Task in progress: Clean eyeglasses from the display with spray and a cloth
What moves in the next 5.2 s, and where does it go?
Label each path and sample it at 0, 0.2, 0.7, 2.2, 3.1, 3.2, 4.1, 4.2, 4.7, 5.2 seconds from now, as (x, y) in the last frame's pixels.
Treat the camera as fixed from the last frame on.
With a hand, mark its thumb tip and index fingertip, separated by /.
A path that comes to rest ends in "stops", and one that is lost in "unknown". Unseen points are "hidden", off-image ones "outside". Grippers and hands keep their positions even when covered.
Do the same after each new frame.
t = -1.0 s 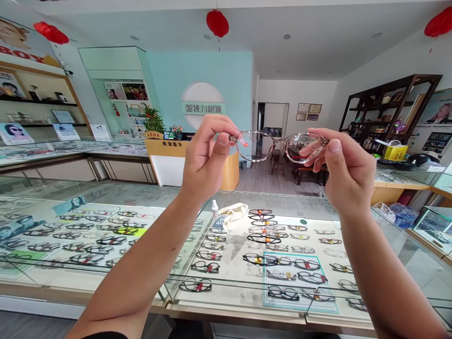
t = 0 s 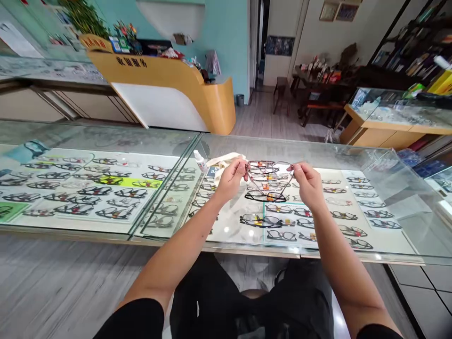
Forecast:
left hand: (244, 163)/(248, 168) (244, 164)/(248, 168) (247, 170)/(245, 168) (244, 171)/(242, 171) (245, 172)/(248, 171) (245, 172)/(247, 170) (261, 173)/(262, 182) (258, 171)/(260, 179) (264, 179)/(261, 184) (267, 184)/(263, 189)
right hand: (296, 165)/(287, 172) (295, 167)/(288, 174) (298, 167)/(290, 173) (281, 171)/(275, 174) (292, 166)/(282, 168) (291, 167)/(282, 168) (276, 184)/(273, 169) (270, 190)/(267, 174) (271, 181)/(271, 184) (267, 185)/(269, 188)

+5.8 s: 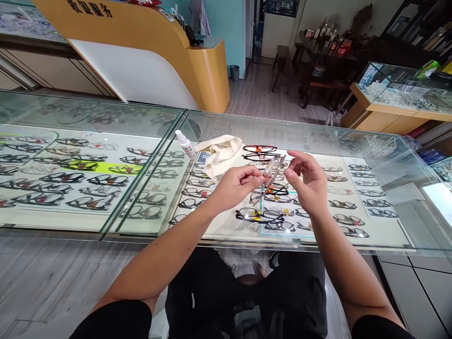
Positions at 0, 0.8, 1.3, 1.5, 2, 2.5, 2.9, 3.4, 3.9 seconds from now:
clear pink-framed eyeglasses: (270, 176) (268, 179) (249, 153) (250, 152) (252, 156) (262, 166) (268, 192) (268, 201) (266, 199)
black eyeglasses with orange tag: (272, 190) (272, 190) (272, 190) (272, 190) (272, 190) (272, 190) (272, 190) (272, 190) (285, 202)
left hand: (268, 179)/(262, 186) (264, 187)/(256, 191) (250, 156)/(242, 166) (250, 156)/(243, 166) (252, 161)/(244, 169) (263, 171)/(256, 174) (266, 197)/(261, 198) (263, 202)/(260, 202) (265, 190)/(262, 190)
right hand: (285, 170)/(284, 156) (278, 177)/(276, 168) (256, 188)/(257, 193) (254, 187)/(254, 192) (257, 182)/(259, 190) (275, 180)/(269, 181) (299, 158)/(295, 163) (292, 165)/(293, 164) (289, 164)/(290, 164)

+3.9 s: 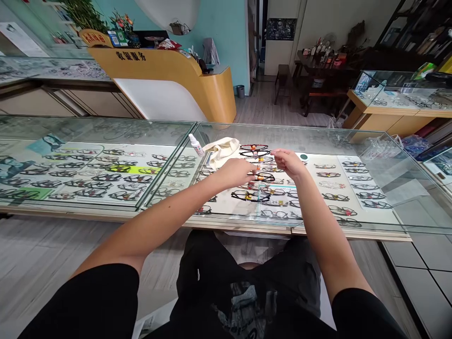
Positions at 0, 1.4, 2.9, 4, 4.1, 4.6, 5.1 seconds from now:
black eyeglasses with orange tag: (261, 176) (252, 149) (256, 150) (254, 143) (254, 143) (258, 145) (265, 143)
left hand: (254, 177)/(253, 178) (256, 159)/(252, 158) (257, 156)/(254, 157) (257, 157)/(256, 157) (257, 158)/(256, 157) (241, 145)/(243, 143) (205, 148)/(194, 138)
right hand: (270, 154)/(274, 155) (257, 156)/(260, 160) (266, 155)/(270, 145) (253, 162)/(252, 154) (254, 162)/(252, 155) (259, 158)/(257, 152) (268, 152)/(264, 147)

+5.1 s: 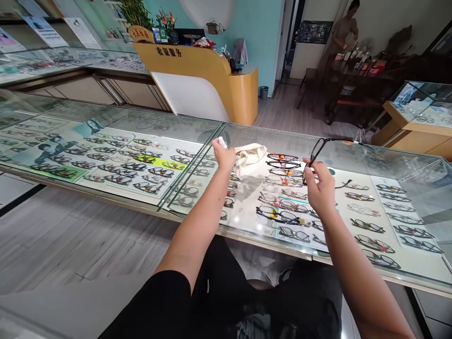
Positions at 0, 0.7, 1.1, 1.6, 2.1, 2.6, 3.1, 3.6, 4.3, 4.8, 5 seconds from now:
black eyeglasses with orange tag: (313, 161) (308, 162) (297, 168) (291, 171) (305, 166) (313, 163) (316, 160) (318, 160) (315, 160) stops
small white spray bottle: (222, 144) (247, 144) (269, 159) (276, 162) (279, 168) (284, 168) (210, 141) (202, 152) (203, 157) stops
left hand: (232, 150)/(223, 139) (240, 128)/(249, 147) (265, 147)/(273, 168) (282, 161)/(278, 170) (286, 167)/(280, 174) (291, 172)/(282, 175) (221, 147)/(217, 143) (214, 158)/(208, 154) (235, 153)/(230, 141) (259, 158)/(260, 148) (255, 155)/(249, 152)
right hand: (308, 169)/(302, 161) (304, 171)/(295, 166) (294, 177)/(285, 177) (290, 181)/(279, 180) (303, 172)/(291, 170) (311, 167)/(298, 163) (315, 164)/(304, 161) (317, 162)/(306, 160) (315, 163)/(304, 161) stops

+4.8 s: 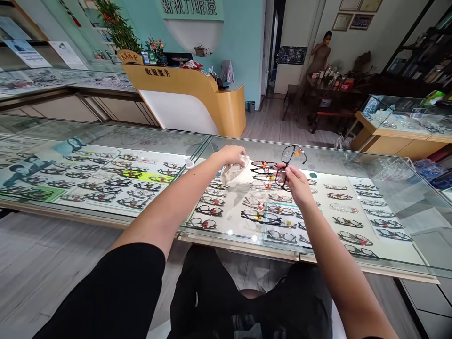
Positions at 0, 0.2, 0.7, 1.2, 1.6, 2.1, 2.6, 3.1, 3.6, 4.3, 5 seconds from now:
black eyeglasses with orange tag: (286, 165) (287, 165) (290, 165) (294, 164) (288, 160) (299, 166) (300, 174) (295, 172) (296, 160) (274, 164) (271, 167)
cream cleaning cloth: (237, 170) (237, 171) (236, 144) (249, 147) (264, 167) (266, 184) (270, 206) (279, 204) (256, 175) (258, 163) (260, 168)
left hand: (244, 167)/(245, 157) (240, 164)/(235, 162) (226, 118)/(233, 119) (244, 122)/(243, 127) (265, 152)/(267, 153) (272, 166)/(268, 156) (271, 169)/(264, 164) (283, 187)/(287, 169) (261, 153)/(262, 164) (270, 159)/(260, 162) (267, 162)/(250, 176)
right hand: (286, 168)/(278, 167) (286, 167)/(278, 167) (289, 166)/(281, 166) (293, 168)/(284, 165) (287, 171)/(271, 165) (300, 173)/(282, 168) (309, 182)/(287, 176) (300, 180)/(283, 176) (300, 163)/(285, 162) (276, 168)/(267, 175) (271, 173)/(263, 179)

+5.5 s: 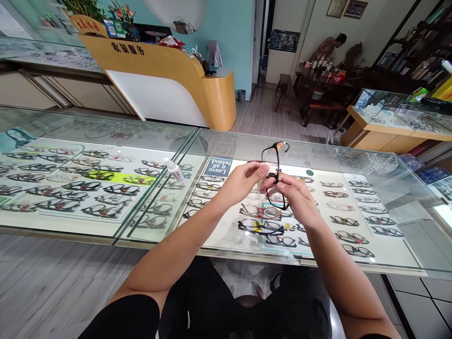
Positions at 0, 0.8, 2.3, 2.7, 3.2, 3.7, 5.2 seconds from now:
black eyeglasses with orange tag: (275, 175) (275, 176) (275, 179) (270, 181) (272, 180) (274, 181) (269, 184)
right hand: (276, 183)/(265, 190) (276, 184)/(266, 191) (276, 186)/(267, 194) (269, 190)/(262, 198) (274, 184)/(267, 194) (276, 186)/(268, 195) (269, 191)/(262, 203)

